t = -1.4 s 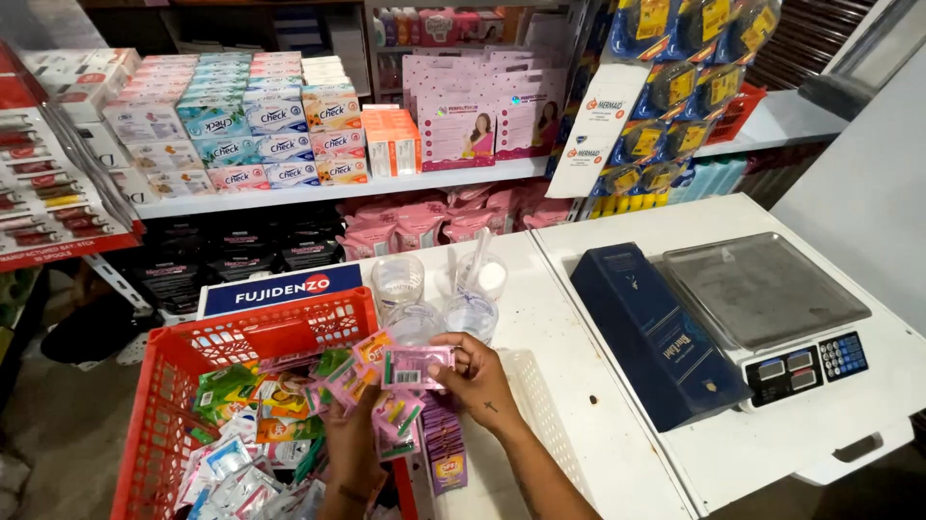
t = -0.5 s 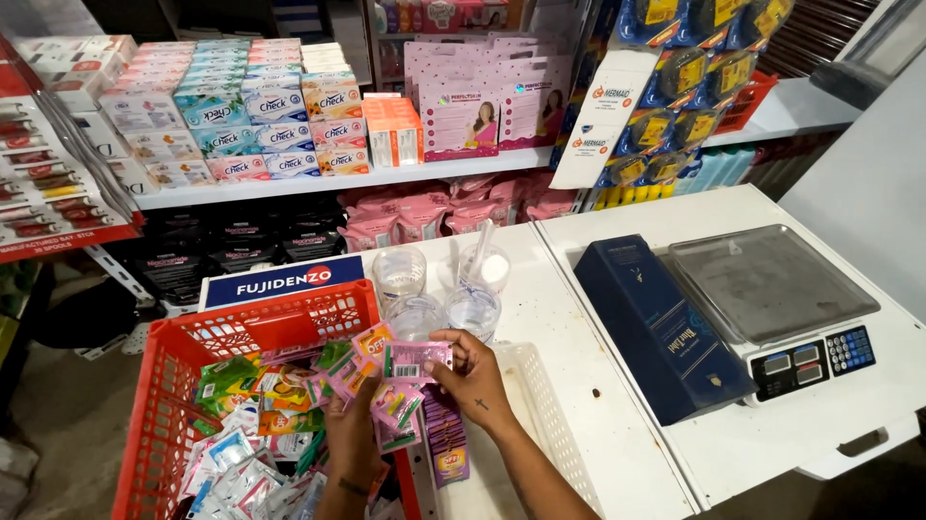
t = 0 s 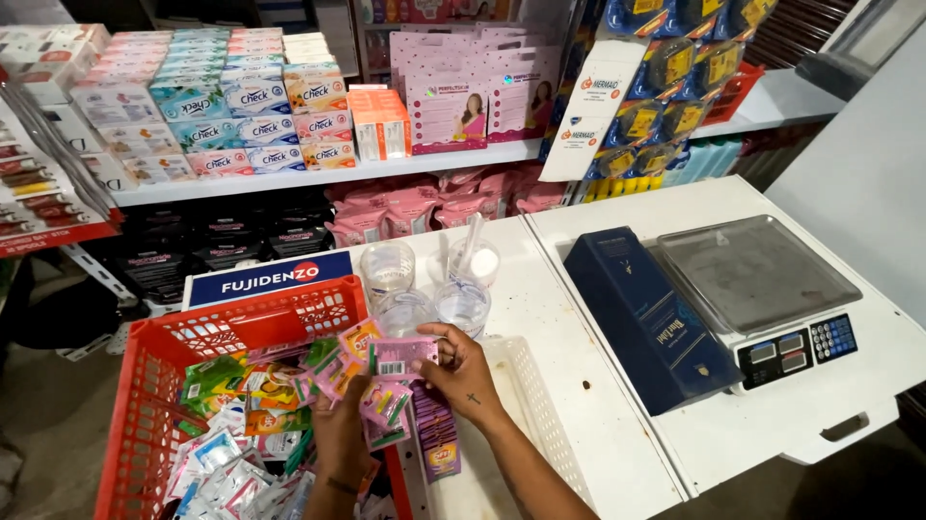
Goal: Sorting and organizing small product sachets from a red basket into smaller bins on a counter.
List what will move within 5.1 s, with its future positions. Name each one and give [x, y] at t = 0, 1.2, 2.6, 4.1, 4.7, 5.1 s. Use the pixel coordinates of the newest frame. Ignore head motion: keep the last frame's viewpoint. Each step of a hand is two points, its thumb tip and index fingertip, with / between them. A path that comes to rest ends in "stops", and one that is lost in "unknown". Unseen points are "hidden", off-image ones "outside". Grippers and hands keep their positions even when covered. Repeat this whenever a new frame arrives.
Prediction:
bunch of pink sachets: [356, 378] [372, 382] [373, 378] [376, 381] [384, 380] [384, 379]
pink and orange sachet: [404, 358] [486, 364] [462, 380] [462, 380] hidden hidden
pink and orange sachet: hidden hidden hidden [477, 350] [479, 378] [467, 384]
left hand: [360, 376]/[357, 363] [376, 377]/[375, 361] [376, 377]/[375, 359] [386, 379]/[380, 360] stops
right hand: [415, 365]/[418, 330] [499, 365]/[500, 367] [479, 388]/[494, 371] [489, 348]/[488, 347] [489, 386]/[496, 383] [471, 405]/[486, 402]

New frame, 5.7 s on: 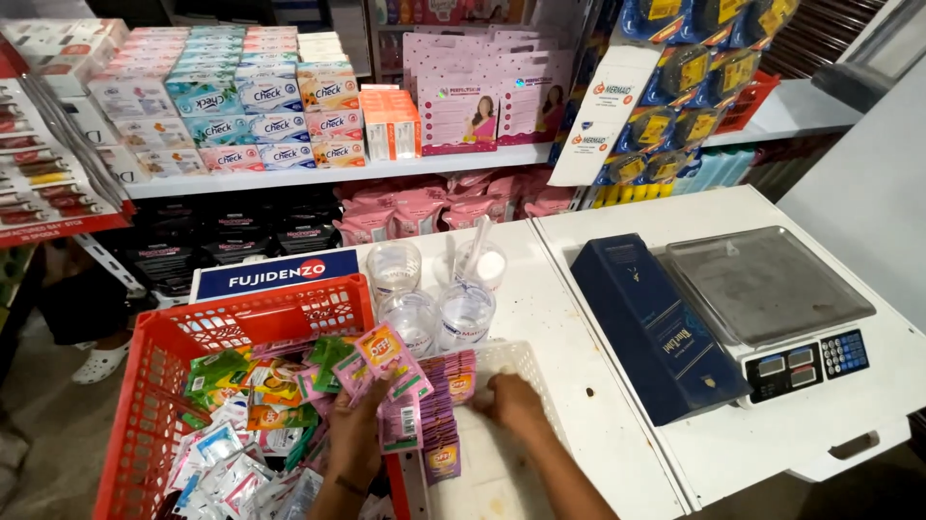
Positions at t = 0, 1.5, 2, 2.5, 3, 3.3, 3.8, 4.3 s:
bunch of pink sachets: [380, 377] [384, 382] [385, 385] [384, 385] [385, 385] [386, 387] [420, 417] [394, 400]
pink and orange sachet: hidden hidden hidden hidden hidden hidden [441, 378] [476, 401]
left hand: [385, 378]/[379, 360] [389, 391]/[385, 369] [391, 391]/[386, 369] [392, 390]/[385, 368] [391, 389]/[385, 369] [393, 390]/[386, 367] [434, 411]/[435, 388] [402, 399]/[392, 373]
right hand: [472, 405]/[493, 402] [482, 400]/[486, 399] [476, 406]/[486, 406] [478, 402]/[492, 390] [470, 403]/[480, 362] [467, 409]/[477, 365] [452, 395]/[454, 386] [486, 410]/[488, 403]

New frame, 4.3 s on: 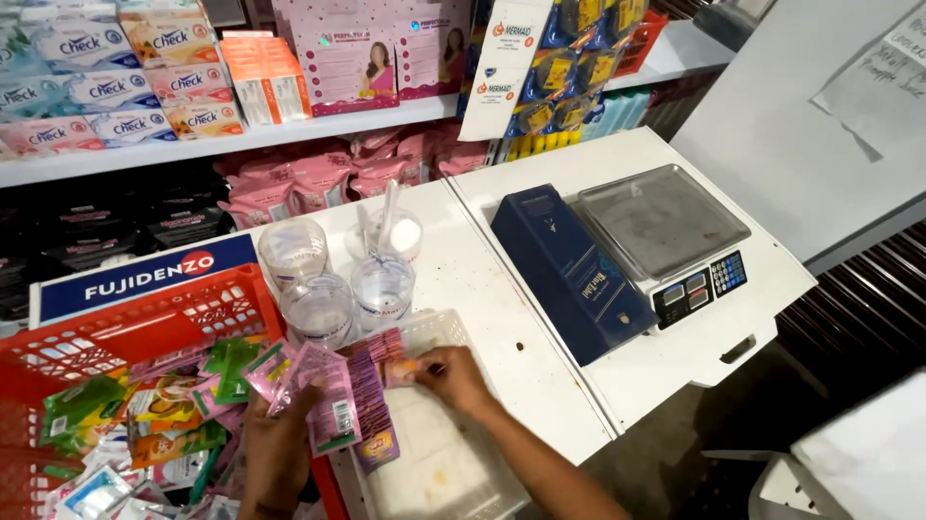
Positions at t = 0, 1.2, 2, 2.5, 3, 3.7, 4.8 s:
bunch of pink sachets: [307, 389] [294, 355] [302, 364] [309, 362] [313, 362] [311, 365] [319, 381]
pink and orange sachet: hidden [370, 348] [407, 347] [401, 362] [396, 361] hidden hidden
pink and orange sachet: hidden hidden hidden hidden hidden [351, 373] [405, 368]
left hand: [315, 386]/[302, 360] [330, 374]/[296, 357] [292, 367]/[292, 349] [303, 371]/[309, 354] [310, 371]/[315, 356] [334, 373]/[335, 361] [308, 379]/[321, 367]
right hand: [412, 378]/[414, 370] [371, 355]/[395, 360] [419, 349]/[434, 332] [411, 370]/[420, 368] [402, 372]/[415, 367] [366, 391]/[370, 382] [420, 370]/[425, 367]

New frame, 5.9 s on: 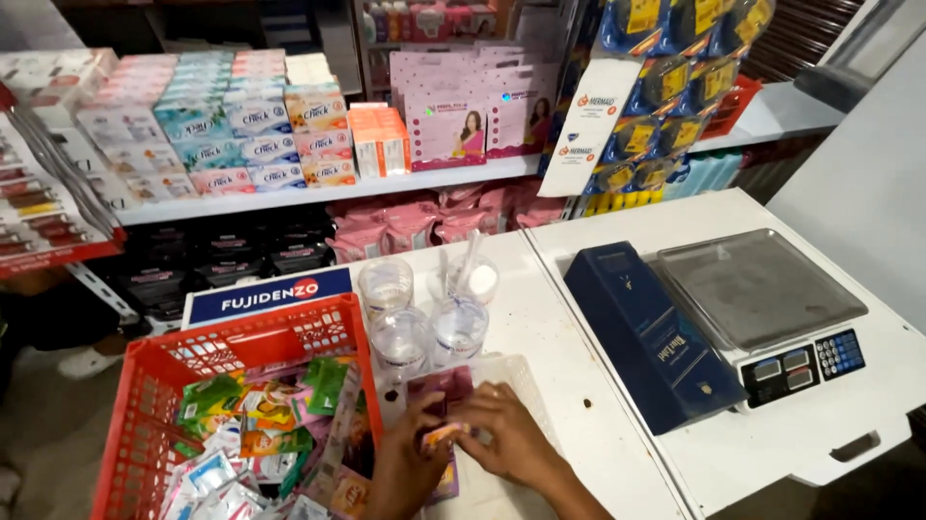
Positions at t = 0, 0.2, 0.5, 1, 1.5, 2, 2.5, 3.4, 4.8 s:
bunch of pink sachets: [446, 433] [461, 425] [479, 414] [463, 408] [461, 406] [463, 408] [459, 410] [451, 416] [451, 416]
green sachet: [326, 384] [326, 384] [326, 384] [326, 384] [326, 384] [326, 384] [326, 384] [326, 384] [305, 355]
left hand: [450, 443]/[446, 423] [452, 448]/[447, 399] [462, 450]/[462, 416] [464, 452]/[466, 424] [465, 455]/[468, 425] [466, 456]/[467, 426] [424, 406]/[422, 395] [180, 422]/[194, 425] [180, 425]/[188, 423]
right hand: [457, 437]/[449, 419] [470, 438]/[465, 422] [486, 420]/[492, 416] [469, 425]/[480, 414] [466, 426]/[479, 416] [464, 430]/[474, 411] [468, 378]/[465, 364] [296, 353]/[293, 348] [275, 422]/[271, 397]

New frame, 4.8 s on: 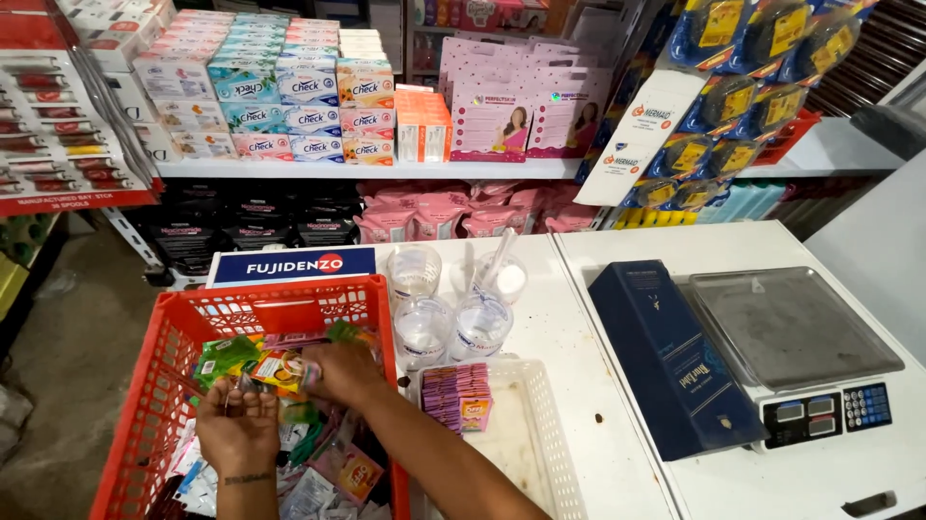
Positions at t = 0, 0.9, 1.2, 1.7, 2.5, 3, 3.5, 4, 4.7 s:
small stack of pink sachets: hidden [293, 353] [293, 351] [259, 357] [264, 398] [277, 379] [274, 378] [283, 369] [284, 370]
pink and orange sachet: hidden hidden hidden [324, 317] [303, 340] hidden hidden hidden hidden
green sachet: [342, 334] [340, 380] [340, 380] [340, 380] [340, 380] hidden hidden hidden hidden
left hand: [213, 388]/[222, 387] [271, 368]/[281, 360] [259, 370]/[278, 358] [239, 380]/[252, 366] [235, 382]/[243, 388] [232, 373]/[263, 345] [214, 378]/[265, 338] [235, 373]/[258, 350] [254, 369]/[269, 347]
right hand: [304, 397]/[303, 371] [314, 322]/[316, 316] [318, 324]/[322, 319] [346, 302]/[346, 298] [347, 304]/[333, 318] [295, 365]/[288, 337] [293, 371]/[291, 358] [303, 341]/[311, 336] [301, 339]/[308, 334]

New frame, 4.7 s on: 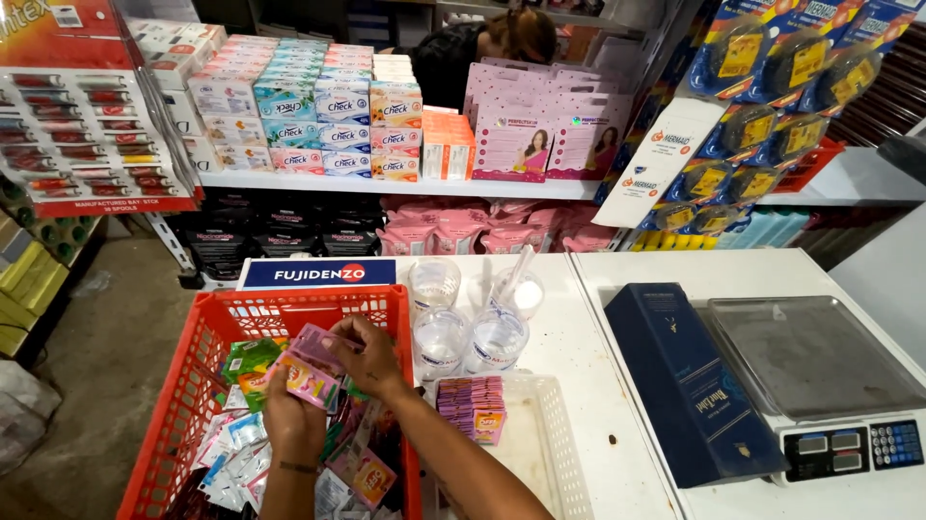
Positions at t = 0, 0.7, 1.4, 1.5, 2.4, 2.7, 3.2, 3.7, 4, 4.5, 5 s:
small stack of pink sachets: [308, 370] [323, 376] [328, 381] [328, 381] [327, 388] [317, 390] [307, 387] [307, 386] [307, 386] [281, 382] [305, 387]
left hand: [280, 367]/[295, 348] [297, 355]/[322, 345] [304, 356]/[325, 349] [304, 357]/[325, 350] [311, 360]/[325, 357] [312, 362]/[313, 352] [300, 357]/[298, 351] [306, 359]/[298, 355] [305, 359]/[298, 352] [270, 363]/[269, 366] [300, 363]/[293, 356]
right hand: [326, 340]/[333, 336] [336, 326]/[323, 334] [324, 348]/[330, 355] [323, 347]/[332, 355] [320, 352]/[344, 355] [319, 354]/[341, 361] [317, 354]/[317, 356] [317, 355]/[329, 363] [317, 353]/[330, 362] [318, 354]/[323, 352] [319, 354]/[316, 354]

